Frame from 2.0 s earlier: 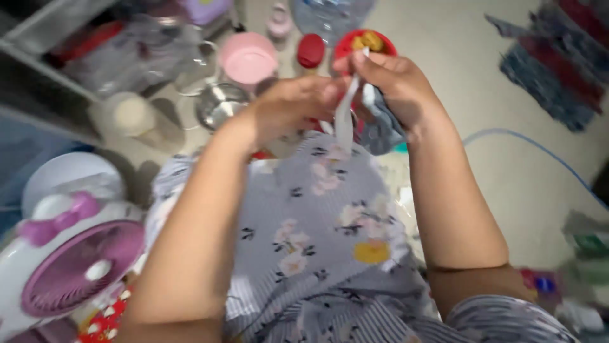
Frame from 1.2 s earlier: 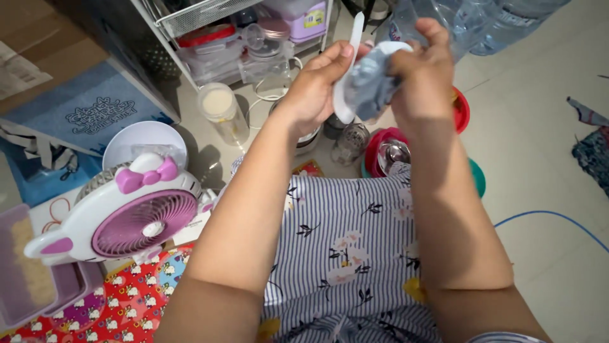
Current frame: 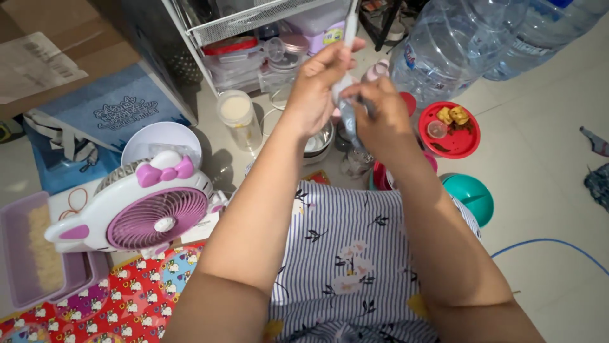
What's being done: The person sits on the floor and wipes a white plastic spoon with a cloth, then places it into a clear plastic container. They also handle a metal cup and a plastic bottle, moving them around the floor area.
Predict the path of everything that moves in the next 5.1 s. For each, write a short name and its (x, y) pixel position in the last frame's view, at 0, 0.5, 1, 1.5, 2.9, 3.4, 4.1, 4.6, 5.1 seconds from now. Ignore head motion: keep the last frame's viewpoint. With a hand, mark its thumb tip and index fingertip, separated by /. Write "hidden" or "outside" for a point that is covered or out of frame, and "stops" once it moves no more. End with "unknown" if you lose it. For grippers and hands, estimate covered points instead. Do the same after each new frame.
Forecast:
white plastic spoon: (346, 52) (379, 71) (370, 89) (383, 66) (354, 45) hidden hidden (379, 53) (366, 58)
blue-grey cloth: (348, 112) (415, 72) (401, 79) (402, 79) (400, 97) (388, 73) (400, 69) (378, 87) (357, 209)
left hand: (349, 58)/(360, 46) (321, 42)/(363, 70) (356, 109)/(362, 102) (372, 85)/(380, 83) (349, 68)/(356, 69) (370, 97)/(373, 88) (373, 92)/(372, 76) (348, 45)/(390, 59) (369, 88)/(364, 82)
right hand: (352, 103)/(342, 96) (412, 85)/(397, 73) (398, 94)/(393, 73) (393, 75)/(396, 60) (388, 91)/(390, 79) (376, 79)/(376, 68) (386, 72)/(388, 59) (367, 90)/(367, 85) (350, 211)/(345, 208)

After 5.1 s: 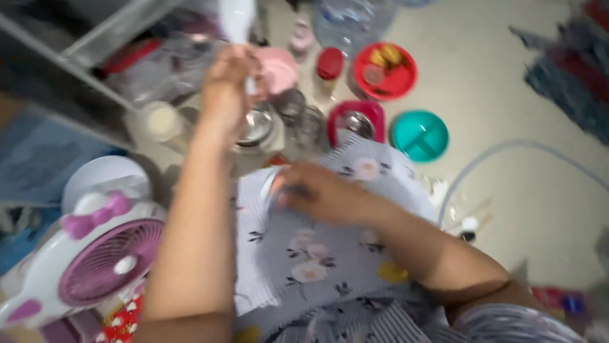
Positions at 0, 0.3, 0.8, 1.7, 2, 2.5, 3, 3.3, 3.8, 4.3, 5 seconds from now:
white plastic spoon: (240, 30) (284, 58) (273, 74) (328, 86) (386, 100) (406, 127) (401, 125) (371, 106) (366, 111) hidden hidden
blue-grey cloth: (287, 193) (286, 257) stops
clear plastic container: hidden (404, 185) (404, 185) (413, 131) (401, 140) (385, 153) (364, 142) (350, 151) (343, 143) (306, 138) (312, 151)
flat white strip: hidden hidden hidden (393, 131) (378, 143) hidden hidden hidden (355, 156) (379, 142) (349, 131)
left hand: (256, 62)/(250, 58) (286, 68)/(287, 77) (274, 69)/(277, 75) (328, 92)/(343, 80) (383, 130)/(394, 121) (367, 150)/(381, 127) (358, 151)/(375, 130) (325, 131)/(350, 114) (333, 144)/(346, 113) (278, 139)/(305, 139) (324, 140)/(319, 138)
right hand: (278, 199)/(275, 197) (363, 181)/(360, 165) (404, 189)/(408, 192) (434, 151)/(403, 155) (410, 153)/(386, 161) (368, 200)/(356, 183) (350, 177)/(348, 158) (371, 175)/(349, 162) (421, 156)/(386, 154) (511, 117)/(426, 130) (380, 129)/(383, 94)

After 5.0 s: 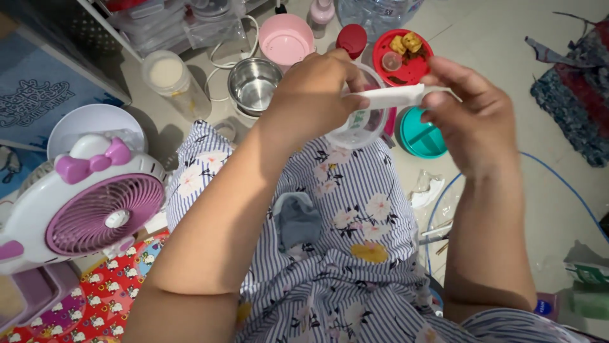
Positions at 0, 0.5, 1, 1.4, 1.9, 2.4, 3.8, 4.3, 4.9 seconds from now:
white plastic spoon: hidden hidden hidden hidden (353, 112) (363, 65) hidden hidden hidden
clear plastic container: (358, 110) (352, 102) (357, 108) (366, 119) (358, 102) (365, 53) (337, 50) (312, 39) (282, 23)
flat white strip: (392, 97) (409, 108) (397, 112) (368, 108) (348, 105) (359, 55) hidden hidden hidden
bunch of metal spoons: (398, 110) (398, 110) (398, 110) (398, 110) (398, 110) (386, 98) outside outside outside
left hand: (364, 103)/(359, 100) (368, 44)/(372, 87) (377, 54)/(376, 97) (386, 103)/(387, 104) (351, 146)/(369, 79) (355, 98)/outside (353, 89)/outside (326, 77)/outside (306, 52)/outside
right hand: (427, 98)/(434, 63) (442, 121)/(443, 129) (441, 116)/(437, 122) (396, 117)/(386, 109) (402, 124)/(399, 124) (369, 121)/(386, 117) outside outside/(320, 11) (264, 2)/(277, 3)

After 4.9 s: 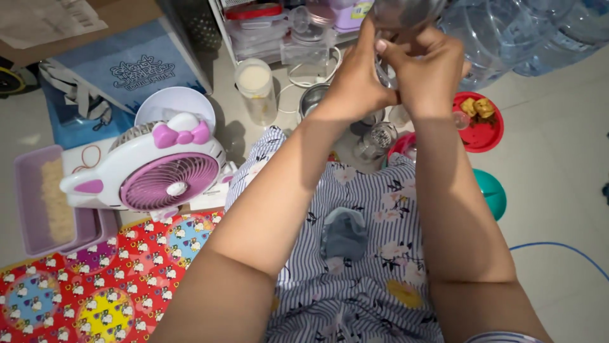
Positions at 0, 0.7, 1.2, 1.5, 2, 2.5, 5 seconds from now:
clear plastic container: (388, 65) (387, 65) (382, 69) (377, 49) (369, 12) outside outside
bunch of metal spoons: (402, 27) (414, 33) (397, 49) (393, 41) (377, 11) outside hidden
left hand: (401, 93)/(383, 14) (391, 107)/(381, 0) (384, 100)/(374, 6) (387, 78)/outside (383, 46)/outside (383, 16)/outside outside
right hand: (379, 44)/(391, 48) (386, 48)/(398, 38) (373, 73)/(377, 57) (380, 62)/outside (354, 70)/(379, 5) outside outside

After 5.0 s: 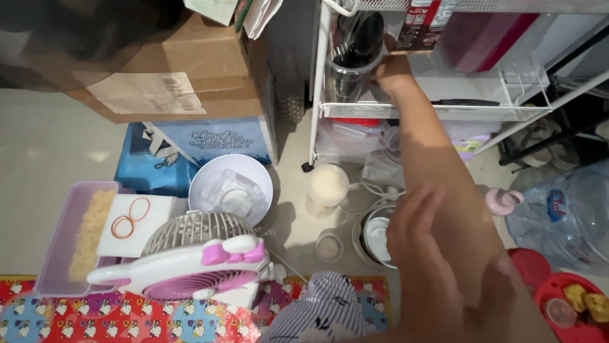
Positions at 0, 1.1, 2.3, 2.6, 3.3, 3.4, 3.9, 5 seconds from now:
small metal cup: outside outside outside outside outside outside outside (506, 339)
tall clear bottle of cream powder: (326, 190) (326, 190) (326, 190) (326, 190) (326, 190) (326, 190) (334, 184) (301, 176)
left hand: (497, 259)/(435, 188) outside/(497, 337) outside outside (393, 277)/(406, 276) (364, 268)/(363, 267) (364, 206)/(327, 175) (325, 174)/(278, 162)
right hand: (386, 58)/(379, 52) outside outside outside outside outside outside outside

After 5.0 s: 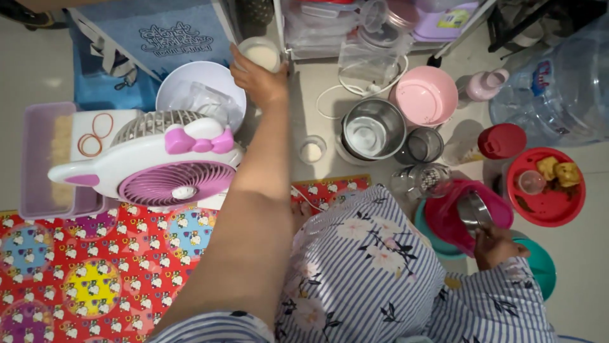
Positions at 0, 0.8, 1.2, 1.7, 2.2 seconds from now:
small metal cup: (475, 212) (474, 214) (473, 212) (477, 212) (508, 219)
tall clear bottle of cream powder: (260, 63) (249, 75) stops
small clear plastic cup: (312, 150) (306, 137) (262, 37) (253, 39) (241, 56)
left hand: (288, 62)/(231, 47) (310, 154)/(316, 119) (279, 59)/(267, 21) (276, 58)/(234, 18) (340, 146)/(351, 138)
right hand: (480, 231)/(479, 225) (480, 233)/(478, 228) (480, 233)/(478, 227) (488, 233)/(487, 226) (528, 240)/(529, 235)

